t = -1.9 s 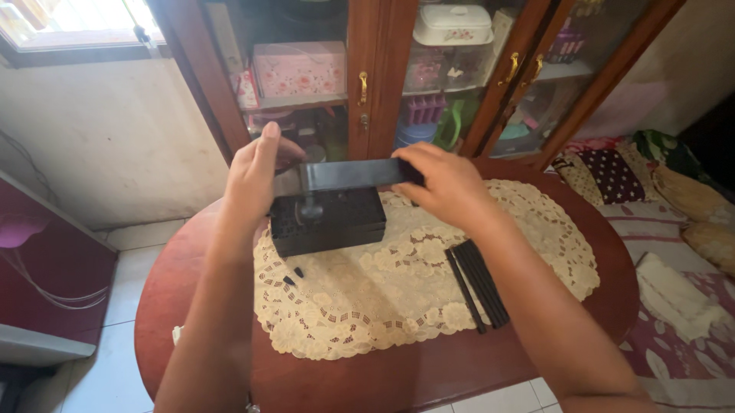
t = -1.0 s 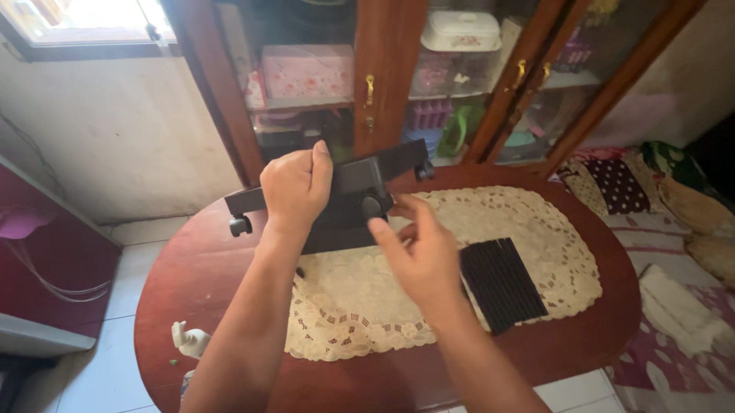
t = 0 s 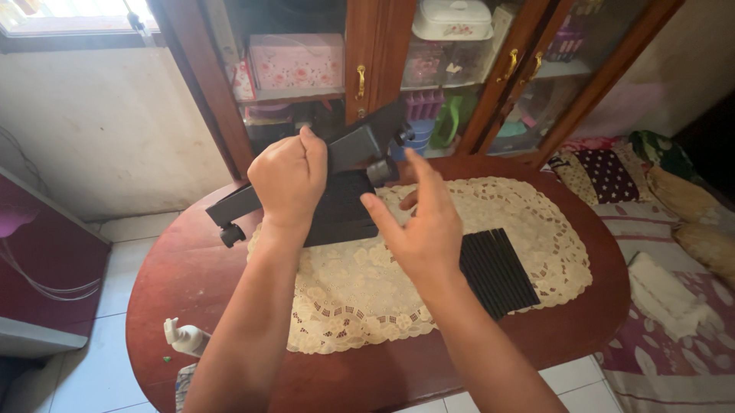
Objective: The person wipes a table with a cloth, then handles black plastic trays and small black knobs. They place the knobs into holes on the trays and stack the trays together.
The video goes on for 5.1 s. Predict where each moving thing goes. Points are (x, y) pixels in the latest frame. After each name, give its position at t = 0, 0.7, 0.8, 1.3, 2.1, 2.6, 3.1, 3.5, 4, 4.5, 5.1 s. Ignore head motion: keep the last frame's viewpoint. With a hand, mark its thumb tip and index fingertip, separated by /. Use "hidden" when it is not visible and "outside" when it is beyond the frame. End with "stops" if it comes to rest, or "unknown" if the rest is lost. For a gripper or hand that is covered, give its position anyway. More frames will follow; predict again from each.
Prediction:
black perforated tray with caster wheels: (325, 163) (326, 162) (325, 163) (327, 164) (312, 183) (331, 180) (369, 171) (375, 172) (391, 146) (399, 143) (378, 133)
left hand: (311, 128)/(310, 159) (311, 130)/(308, 164) (311, 130)/(308, 162) (317, 128)/(315, 161) (341, 144)/(332, 173) (308, 133)/(293, 146) (256, 139)/(278, 163) (270, 139)/(279, 171) (295, 130)/(302, 163) (296, 125)/(303, 161) (300, 119)/(312, 158)
right hand: (370, 200)/(410, 153) (411, 164)/(373, 170) (412, 163)/(384, 166) (387, 177)/(400, 150) (370, 200)/(368, 160) (398, 193)/(407, 164) (448, 187)/(457, 156) (453, 187)/(457, 154) (346, 210)/(358, 182) (360, 189)/(339, 196) (340, 198)/(365, 168)

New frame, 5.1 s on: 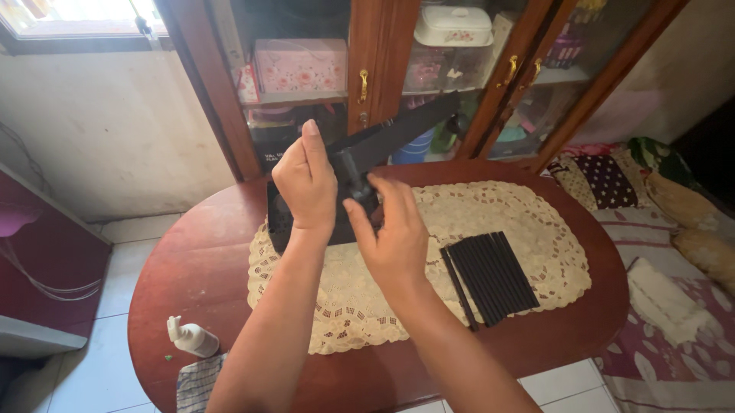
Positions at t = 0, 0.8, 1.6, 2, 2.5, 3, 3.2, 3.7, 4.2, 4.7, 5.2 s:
black perforated tray with caster wheels: (385, 140) (375, 139) (395, 147) (390, 177) (385, 198) (381, 218) (374, 255) (371, 287) stops
left hand: (309, 126)/(320, 164) (306, 124)/(314, 160) (301, 130)/(307, 170) (313, 146)/(303, 180) (337, 178)/(317, 195) (308, 226)/(296, 208) (308, 260)/(301, 242) (312, 293)/(307, 275) (316, 294)/(315, 280) (322, 285)/(312, 269) (388, 345)/(392, 325)
right hand: (348, 204)/(373, 175) (355, 210)/(380, 174) (378, 196)/(352, 202) (517, 166)/(512, 171) (476, 189)/(460, 197) (468, 233)/(459, 230) (449, 267)/(444, 264) (439, 298)/(434, 294) (438, 303)/(433, 302) (442, 297)/(451, 294) (365, 332)/(364, 312)

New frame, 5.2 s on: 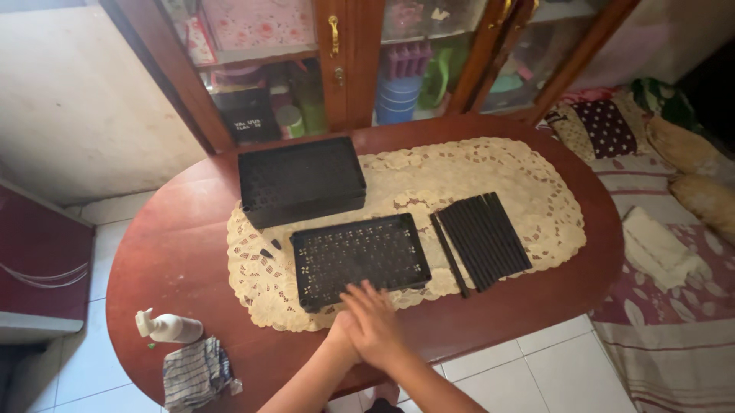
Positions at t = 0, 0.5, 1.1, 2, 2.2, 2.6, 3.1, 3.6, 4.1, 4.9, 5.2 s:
black plastic tube: (448, 255) (448, 255) (451, 255) (389, 222) (371, 225) (364, 219) (367, 221) (361, 242) (316, 284) (306, 288) (305, 288)
left hand: (374, 322)/(378, 302) (353, 352)/(352, 335) (340, 358)/(337, 349) (310, 236)/(315, 215) (298, 238)/(304, 224) (286, 232)/(296, 221) (294, 226)/(305, 233) (297, 255)/(304, 252) (282, 308)/(290, 295) (296, 325)/(299, 297) (295, 324)/(301, 297)
right hand: (345, 316)/(344, 294) (458, 288)/(466, 287) (467, 296)/(475, 294) (474, 218)/(466, 216) (455, 219)/(444, 216) (435, 220)/(432, 216) (409, 220)/(406, 220) (373, 239)/(369, 234) (309, 290)/(314, 278) (299, 296)/(303, 285) (298, 296)/(304, 286)

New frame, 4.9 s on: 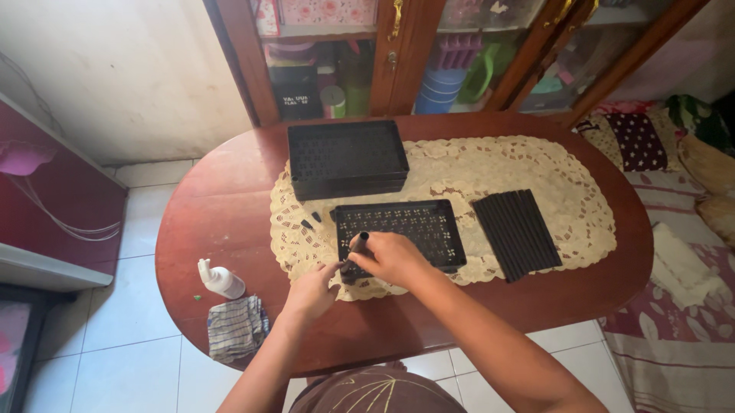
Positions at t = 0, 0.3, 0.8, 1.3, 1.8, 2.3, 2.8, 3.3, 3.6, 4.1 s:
left hand: (336, 289)/(340, 264) (335, 288)/(341, 264) (336, 290)/(339, 268) (347, 273)/(344, 263) (335, 268)/(338, 260) (338, 255)/(344, 262) stops
right hand: (352, 257)/(354, 248) (351, 257)/(355, 250) (349, 258)/(353, 249) (347, 259)/(350, 250) (343, 260)/(347, 253) (348, 261)/(342, 253) (347, 262)/(340, 256) (347, 261)/(344, 256) (347, 261)/(344, 257) (342, 250)/(338, 243)

